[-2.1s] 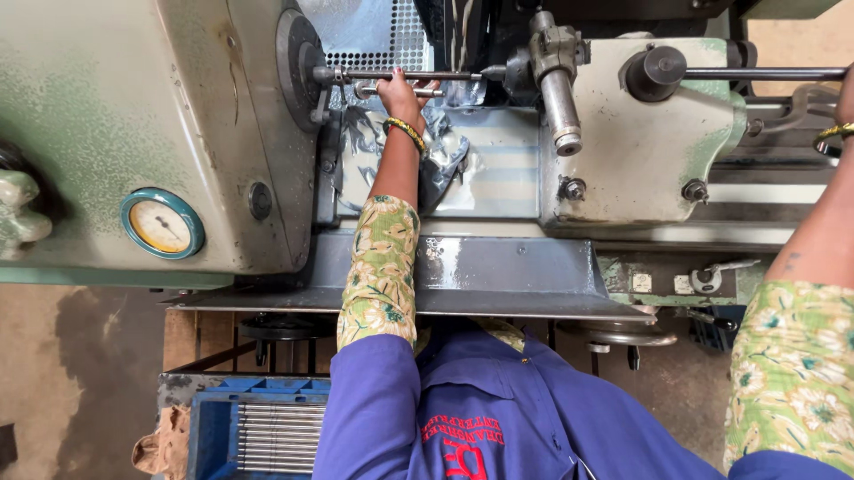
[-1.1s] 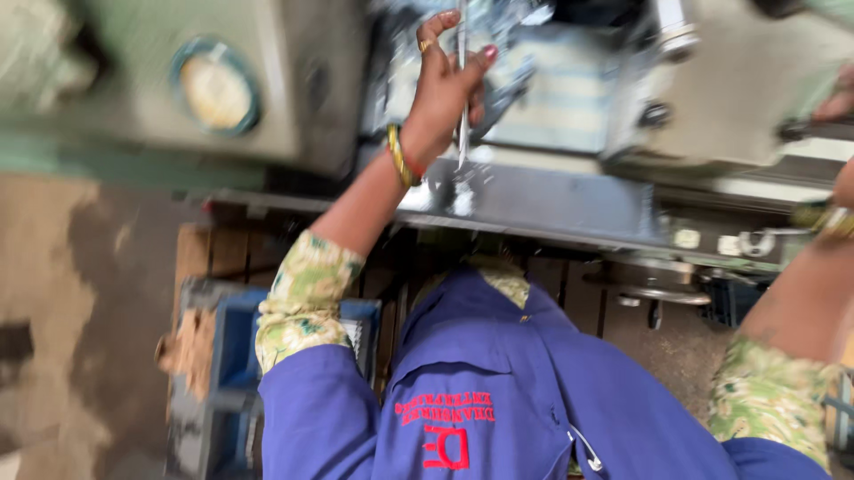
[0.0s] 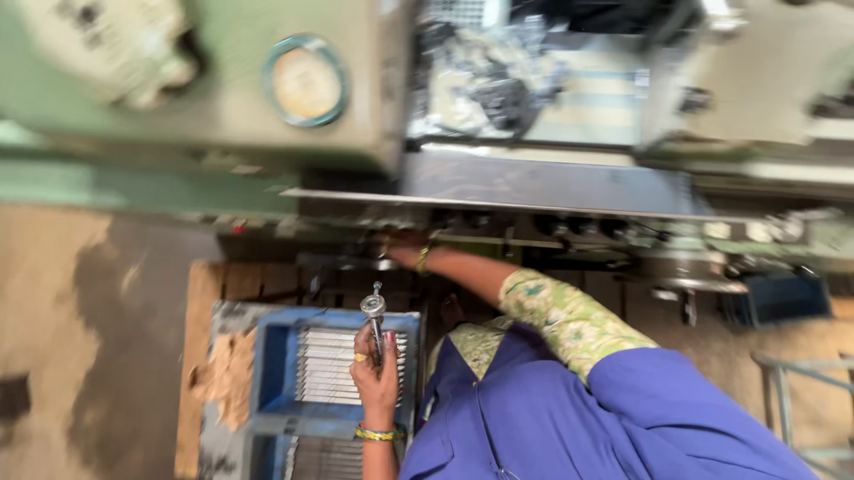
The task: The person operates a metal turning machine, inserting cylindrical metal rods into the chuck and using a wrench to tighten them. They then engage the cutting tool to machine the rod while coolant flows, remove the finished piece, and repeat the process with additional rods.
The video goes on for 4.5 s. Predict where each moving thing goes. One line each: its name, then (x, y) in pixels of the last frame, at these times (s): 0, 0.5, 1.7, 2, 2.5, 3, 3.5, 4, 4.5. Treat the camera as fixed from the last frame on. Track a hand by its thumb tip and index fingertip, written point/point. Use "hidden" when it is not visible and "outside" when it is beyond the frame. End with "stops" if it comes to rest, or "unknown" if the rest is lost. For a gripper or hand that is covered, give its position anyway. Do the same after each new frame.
polished steel rod: (378, 340) (490, 291) (662, 301) (670, 303) (660, 297) (647, 290) (627, 300) (617, 304) (622, 309)
steel drive collar with screw: (374, 307) (498, 272) (642, 289) (653, 292) (726, 317) (580, 194) (561, 200) (554, 202) (562, 201)
micrometer: (790, 224) (790, 224) (778, 216) (765, 227) (834, 318) outside (798, 369) (789, 375) (799, 385)
left hand: (390, 337)/(378, 322) (509, 289)/(505, 270) (649, 303)/(655, 283) (658, 304)/(666, 288) (733, 324)/(743, 298) (610, 198)/(603, 201) (589, 204)/(575, 216) stops
right hand: (379, 254)/(364, 241) (573, 284)/(576, 280) (758, 218)/(787, 216) (764, 224)/(766, 220) (835, 339)/(828, 298) outside/(853, 358) outside/(775, 328) (847, 393)/(778, 336) (850, 403)/(792, 345)

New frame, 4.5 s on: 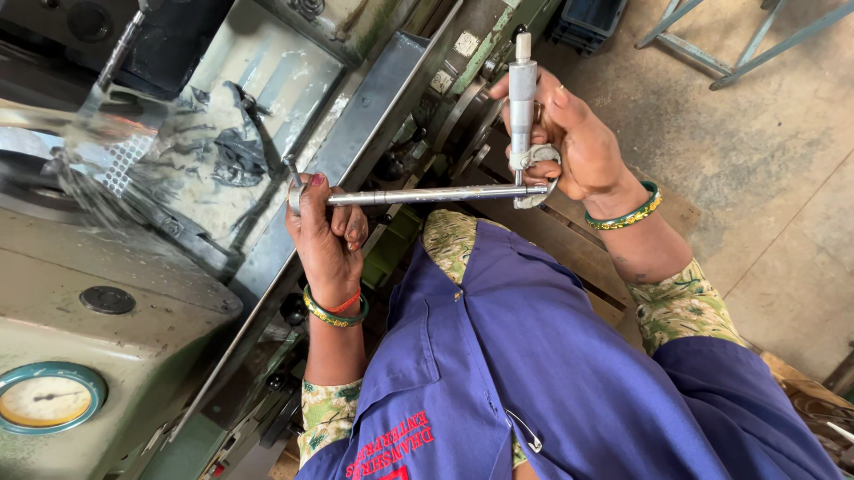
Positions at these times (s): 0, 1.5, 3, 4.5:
polished steel rod: (424, 196) (486, 156) (604, 101) (574, 130)
steel drive collar with screw: (295, 195) (380, 134) (476, 99) (457, 103)
micrometer: (523, 127) (592, 106) (503, 63) (517, 65)
left hand: (316, 176)/(319, 193) (390, 122)/(409, 143) (479, 93)/(488, 111) (457, 100)/(465, 120)
right hand: (552, 103)/(504, 101) (618, 64)/(579, 87) (522, 20)/(477, 59) (537, 30)/(497, 66)

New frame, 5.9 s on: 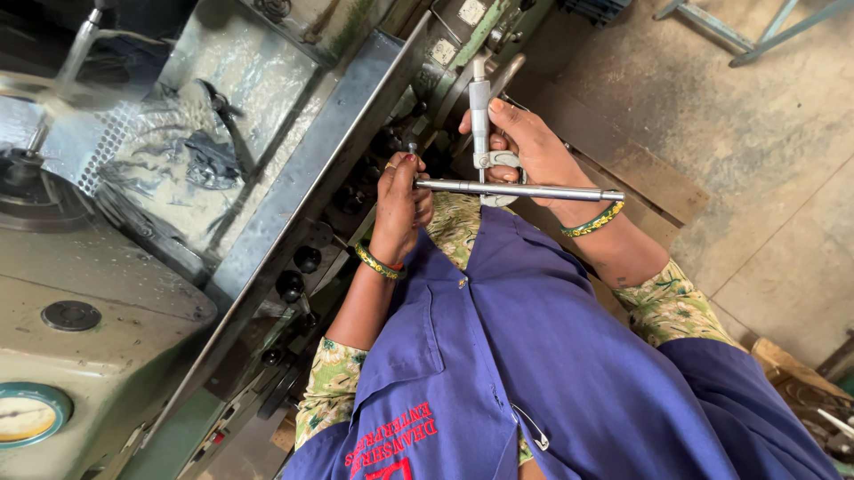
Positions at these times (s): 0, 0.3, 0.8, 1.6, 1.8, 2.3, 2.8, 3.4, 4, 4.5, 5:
polished steel rod: (514, 191) (510, 194) (485, 186) (435, 157) (434, 159) (441, 153) (383, 187) (340, 341) hidden hidden outside
steel drive collar with screw: (412, 160) (418, 157) (379, 182) (402, 178) (402, 181) (415, 174) (385, 208) (277, 342) outside outside outside
micrometer: (483, 140) (485, 144) (492, 135) outside outside outside stops
hex key: (444, 24) (444, 24) (444, 24) (444, 24) (444, 24) hidden hidden (316, 261) (279, 372) (249, 470) outside
left hand: (410, 157)/(419, 171) (416, 154)/(421, 166) (388, 169)/(389, 176) (411, 173)/(399, 169) (411, 177)/(399, 171) (425, 169)/(412, 169) (394, 208)/(386, 198) (287, 327)/(300, 326) outside/(278, 474) outside outside
right hand: (496, 102)/(469, 131) (497, 110)/(474, 129) (487, 111)/(473, 104) outside outside (417, 0)/outside (411, 9)/(423, 4) (279, 288)/(294, 303) (252, 454)/(275, 451) outside outside

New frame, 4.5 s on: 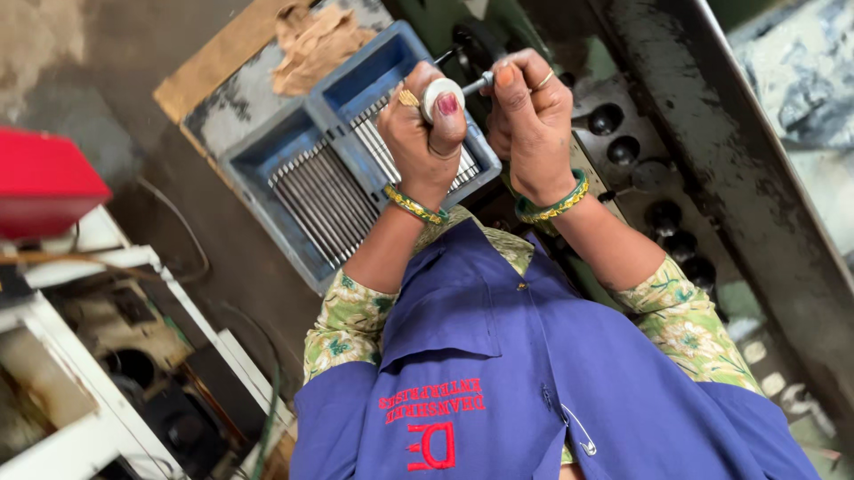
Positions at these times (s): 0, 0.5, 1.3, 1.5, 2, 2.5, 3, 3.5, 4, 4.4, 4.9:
polished steel rod: hidden (457, 159) (422, 144) hidden hidden hidden hidden hidden hidden hidden hidden
steel drive collar with screw: (443, 100) (419, 66) (504, 164) (478, 166) (430, 161) (433, 97) (540, 11) (516, 73) (511, 125) (532, 153) (631, 167)
hex key: (502, 69) (492, 79) (562, 182) (544, 178) (507, 167) (523, 101) (648, 35) (595, 122) (573, 180) (574, 199) (659, 176)
dark steel rod: hidden hidden hidden hidden (292, 182) (317, 163) (432, 183) (415, 197) (497, 143) (521, 166) (530, 143)
left hand: (453, 89)/(445, 100) (422, 70)/(447, 90) (398, 78)/(381, 62) (393, 82)/(377, 63) (304, 153)/(284, 135) (329, 114)/(321, 93) (506, 59)/outside (484, 85)/(514, 33) (490, 137)/(520, 103) (512, 163)/(538, 137) (607, 188)/(643, 146)
right hand: (510, 71)/(498, 90) (453, 86)/(469, 63) (529, 174)/(537, 164) (504, 176)/(510, 164) (454, 167)/(457, 152) (464, 102)/(469, 90) (576, 35)/(594, 22) (550, 104)/(571, 95) (569, 184)/(561, 145) (575, 207)/(573, 169) (682, 182)/(624, 191)

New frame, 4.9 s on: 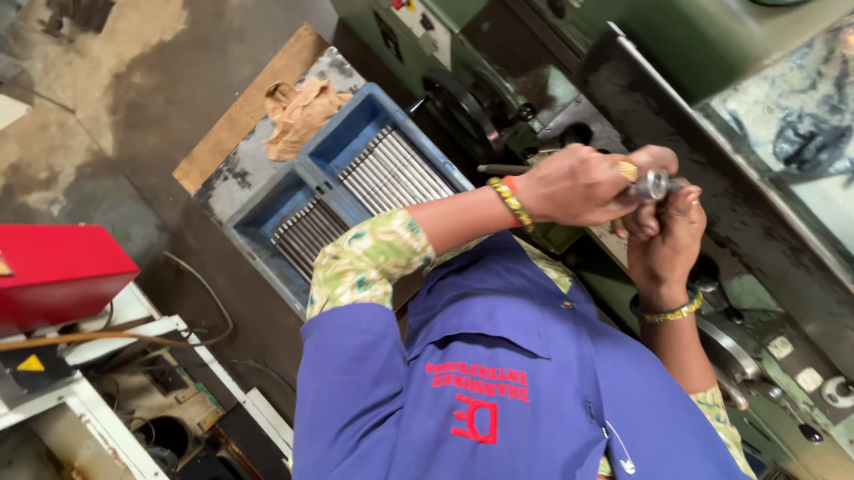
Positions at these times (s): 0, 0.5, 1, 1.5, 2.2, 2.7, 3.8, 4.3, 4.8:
steel drive collar with screw: (653, 185) (666, 230) (612, 256) (645, 262) (649, 221) (733, 51) (827, 178) stops
hex key: (678, 187) (675, 226) (672, 259) (669, 289) outside outside outside stops
dark steel rod: (560, 176) (568, 203) (572, 254) (611, 266) (641, 227) (690, 102) (734, 139) stops
left hand: (634, 205)/(661, 167) (641, 239)/(677, 208) (584, 252)/(635, 235) (637, 267)/(663, 250) (667, 229)/(663, 225) (713, 123)/(705, 120) (772, 163)/(783, 151) stops
right hand: (700, 193)/(650, 206) (697, 231)/(656, 253) (633, 267)/(609, 294) (694, 296)/(657, 307) outside outside outside stops

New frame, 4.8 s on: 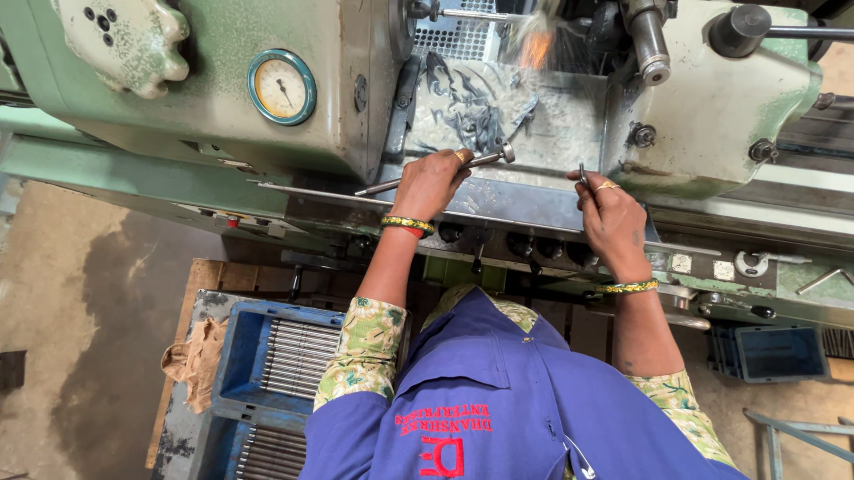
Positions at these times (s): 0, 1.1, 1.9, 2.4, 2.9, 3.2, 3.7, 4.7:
steel drive collar with screw: (507, 153) (512, 160) (520, 165) (525, 168) stops
hex key: (583, 175) (590, 175) (599, 176) (606, 175) (611, 176) (618, 175) stops
dark steel rod: (434, 173) (439, 178) (444, 180) (450, 181) stops
left hand: (469, 170)/(468, 157) (474, 178)/(474, 165) (479, 181)/(480, 168) (482, 184)/(486, 169) (484, 185)/(487, 172) stops
right hand: (581, 185)/(573, 175) (587, 185)/(580, 174) (595, 181)/(590, 172) (601, 182)/(596, 173) (605, 179)/(601, 171) (613, 179)/(606, 171) stops

